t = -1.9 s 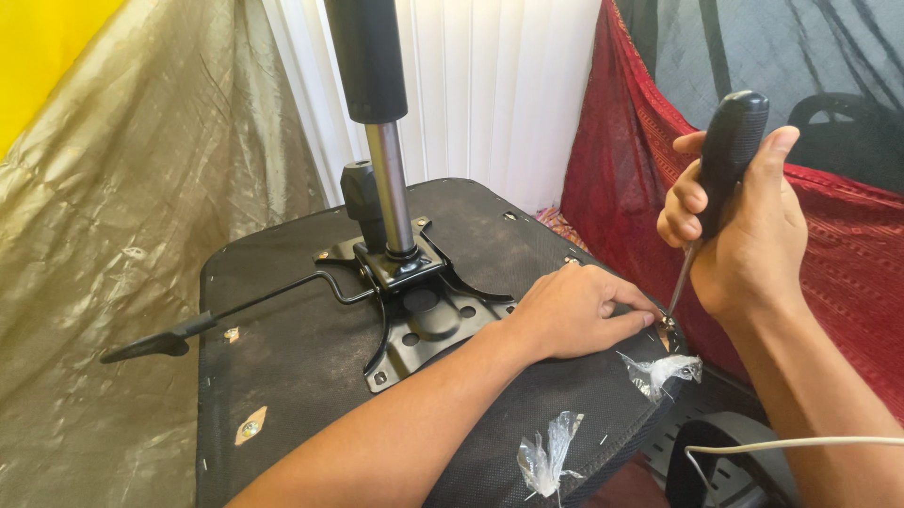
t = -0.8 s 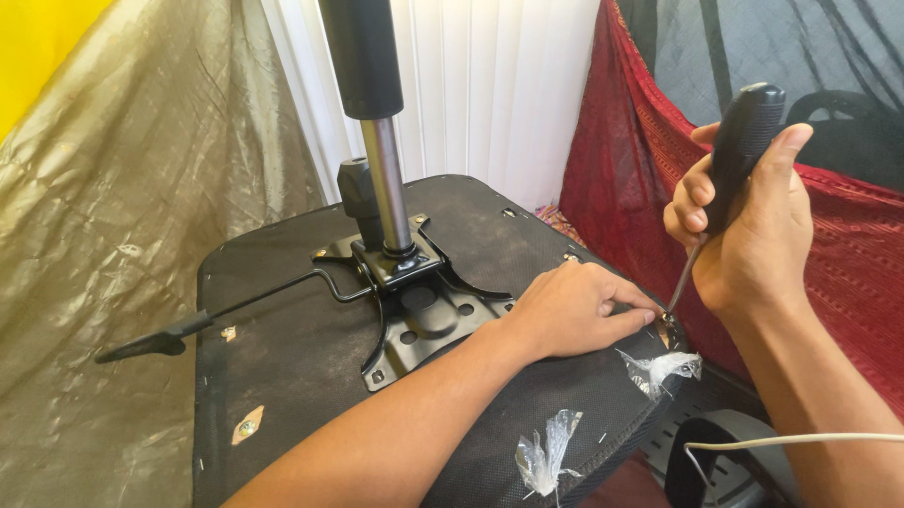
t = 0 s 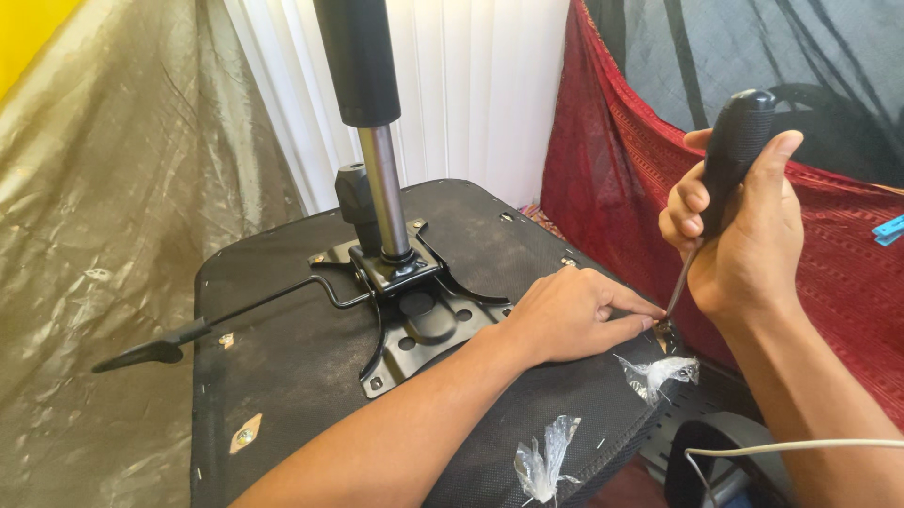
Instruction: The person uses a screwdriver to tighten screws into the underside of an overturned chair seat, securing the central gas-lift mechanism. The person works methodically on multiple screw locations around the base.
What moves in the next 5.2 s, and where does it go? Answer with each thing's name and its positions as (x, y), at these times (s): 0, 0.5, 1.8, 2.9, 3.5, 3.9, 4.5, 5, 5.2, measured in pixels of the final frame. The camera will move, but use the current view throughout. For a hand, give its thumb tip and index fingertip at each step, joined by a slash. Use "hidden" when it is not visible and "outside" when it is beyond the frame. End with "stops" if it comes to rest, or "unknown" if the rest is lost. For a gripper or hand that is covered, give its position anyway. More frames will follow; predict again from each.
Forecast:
black-handled screwdriver: (722, 179) (723, 181) (712, 174) (719, 172) (711, 170) (717, 168) (719, 168) (717, 169) (705, 172)
right hand: (805, 134)/(695, 154) (803, 135)/(686, 167) (782, 139)/(680, 167) (790, 142)/(689, 177) (775, 148)/(688, 172) (773, 152)/(703, 169) (782, 150)/(695, 172) (765, 160)/(697, 171) (765, 149)/(667, 182)

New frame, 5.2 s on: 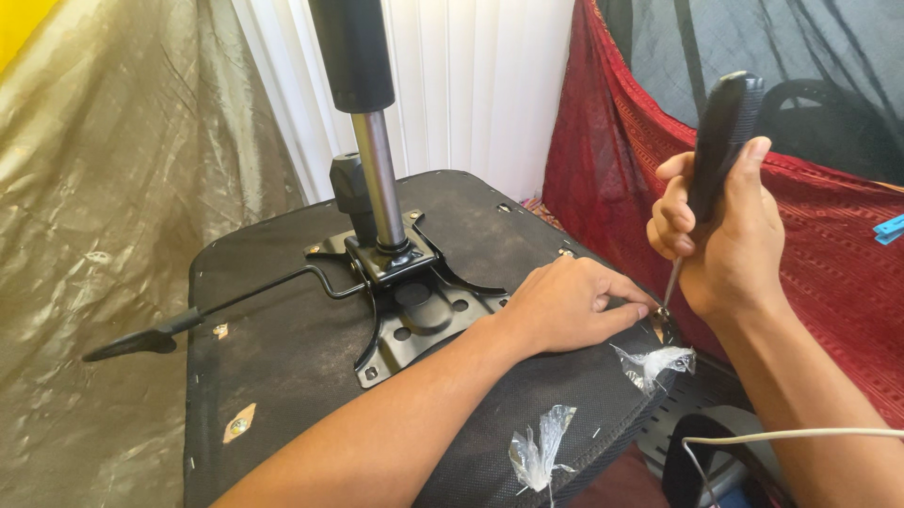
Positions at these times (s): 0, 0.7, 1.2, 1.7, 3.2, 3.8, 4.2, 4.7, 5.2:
black-handled screwdriver: (710, 162) (702, 160) (710, 160) (706, 160) (716, 159) (719, 158) (726, 155) stops
left hand: (641, 314)/(652, 306) (638, 311)/(645, 305) (606, 282)/(605, 271) (607, 287)/(609, 272) stops
right hand: (773, 140)/(672, 173) (768, 140)/(672, 166) (770, 137)/(674, 176) (760, 138)/(665, 168) (782, 141)/(688, 180) (783, 137)/(681, 190) (796, 144)/(702, 191) (798, 138)/(701, 193) (798, 147)/(698, 187)

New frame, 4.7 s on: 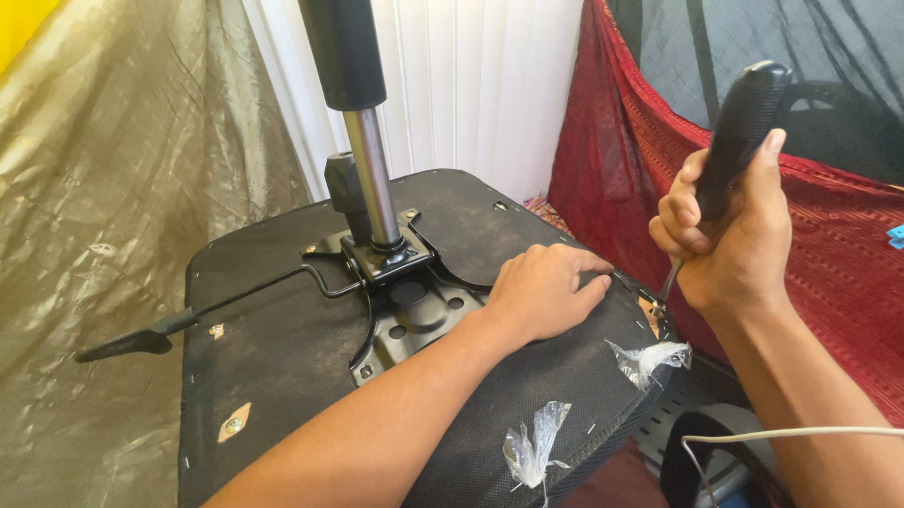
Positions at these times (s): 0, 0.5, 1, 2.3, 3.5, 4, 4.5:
left hand: (602, 284)/(608, 269) (603, 285)/(612, 272) (589, 265)/(605, 262) (590, 266)/(603, 278) (602, 276)/(603, 270) stops
right hand: (797, 135)/(699, 191) (797, 144)/(696, 185) (794, 139)/(687, 195) (812, 141)/(698, 195) (785, 135)/(693, 168) (793, 135)/(699, 178) (799, 134)/(700, 182)

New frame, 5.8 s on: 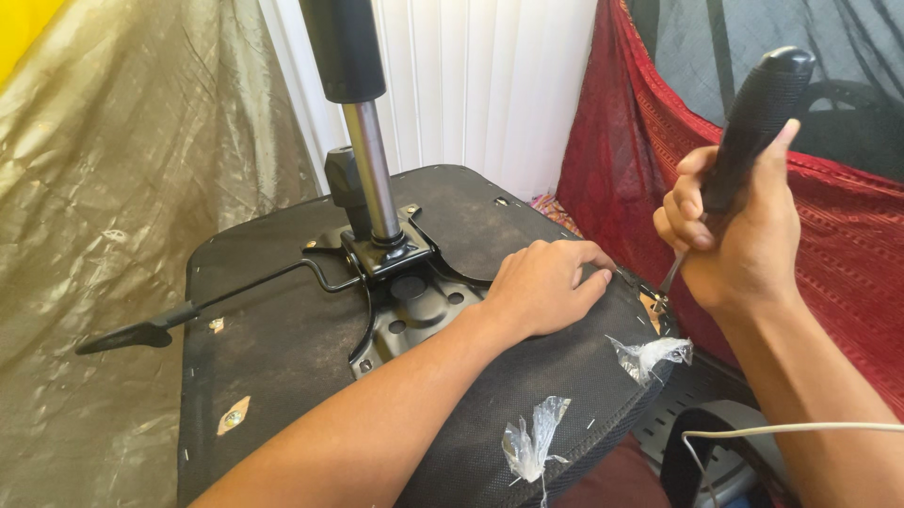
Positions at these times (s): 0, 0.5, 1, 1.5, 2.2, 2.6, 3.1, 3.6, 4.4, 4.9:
black-handled screwdriver: (739, 143) (727, 141) (701, 144) (702, 155) (701, 158) (714, 155) (714, 152) (714, 153) (723, 145) (719, 146)
right hand: (808, 135)/(700, 185) (796, 131)/(702, 166) (737, 125)/(700, 120) (753, 114)/(715, 103) (774, 105)/(684, 116) (791, 98)/(717, 131) (806, 103)/(689, 132) (808, 100)/(675, 136) (801, 117)/(703, 135) (797, 114)/(698, 143)

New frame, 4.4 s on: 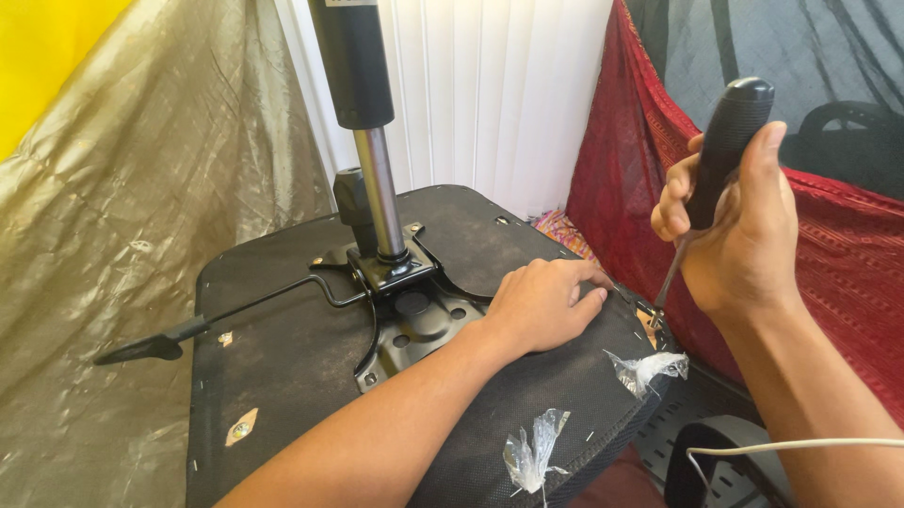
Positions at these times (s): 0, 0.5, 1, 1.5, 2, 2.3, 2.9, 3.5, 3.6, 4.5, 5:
left hand: (599, 296)/(607, 285) (598, 295)/(606, 285) (536, 259)/(526, 257) (544, 268)/(523, 256) stops
right hand: (792, 140)/(699, 154) (788, 136)/(694, 161) (781, 131)/(693, 160) (788, 134)/(695, 163) (798, 138)/(699, 168) (798, 132)/(701, 166) (778, 146)/(697, 173) (780, 140)/(704, 178) (790, 139)/(693, 165) (775, 145)/(694, 170) (779, 139)/(700, 173)

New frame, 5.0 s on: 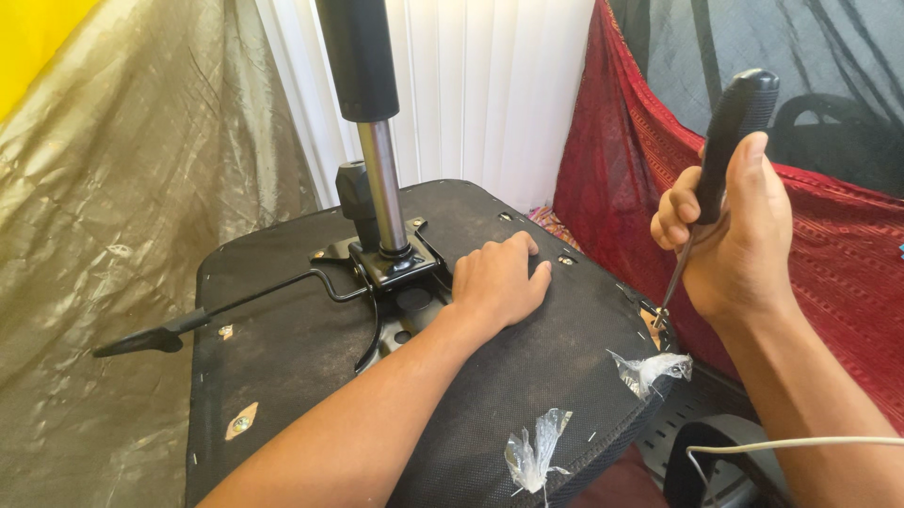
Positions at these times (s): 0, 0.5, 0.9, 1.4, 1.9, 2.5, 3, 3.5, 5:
left hand: (546, 266)/(526, 251) (545, 268)/(527, 252) (545, 268)/(526, 253) (545, 267)/(527, 253) (545, 268)/(527, 252) (546, 268)/(528, 254) (546, 268)/(528, 252) (545, 268)/(527, 253) (608, 283)/(611, 281)
right hand: (781, 137)/(702, 171) (784, 143)/(700, 171) (789, 141)/(696, 169) (782, 146)/(701, 173) (786, 139)/(697, 159) (789, 143)/(690, 167) (795, 138)/(700, 173) (807, 151)/(707, 177) (797, 131)/(705, 174)

